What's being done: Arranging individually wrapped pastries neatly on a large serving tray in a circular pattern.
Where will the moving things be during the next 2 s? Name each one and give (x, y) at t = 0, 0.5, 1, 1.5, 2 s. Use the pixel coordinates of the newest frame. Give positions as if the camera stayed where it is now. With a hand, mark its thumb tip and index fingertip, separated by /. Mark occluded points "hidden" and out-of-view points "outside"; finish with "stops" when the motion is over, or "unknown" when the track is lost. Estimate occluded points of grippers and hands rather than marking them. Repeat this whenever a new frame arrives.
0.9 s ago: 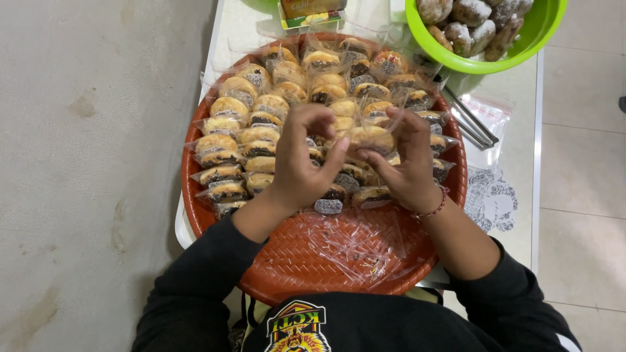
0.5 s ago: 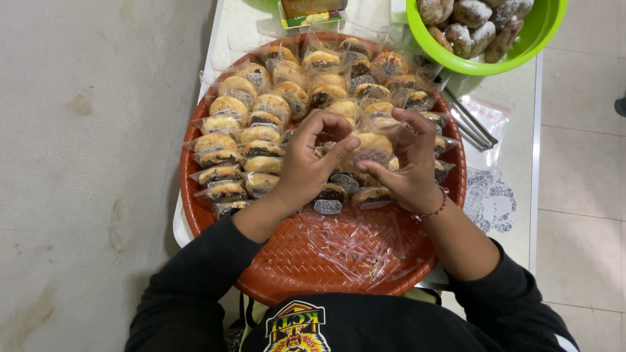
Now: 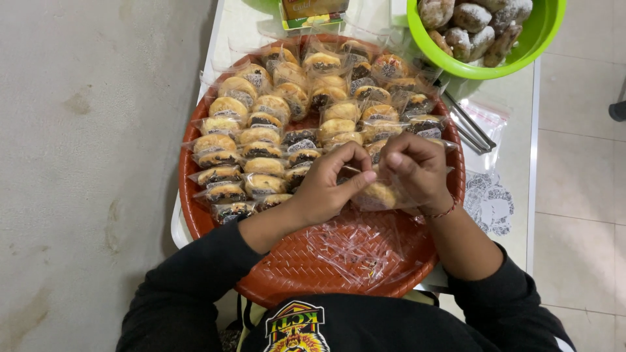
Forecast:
round pastry in clear labeled wrapper: (376, 193) (358, 194) (355, 193) (347, 165) (294, 130)
left hand: (375, 174)/(371, 171) (369, 156)/(365, 158) (369, 161)/(364, 164) (338, 134)/(339, 140) (253, 109)/(251, 110)
right hand: (390, 159)/(386, 163) (377, 147)/(371, 148) (372, 154)/(372, 153) (418, 122)/(412, 126) (409, 132)/(403, 134)

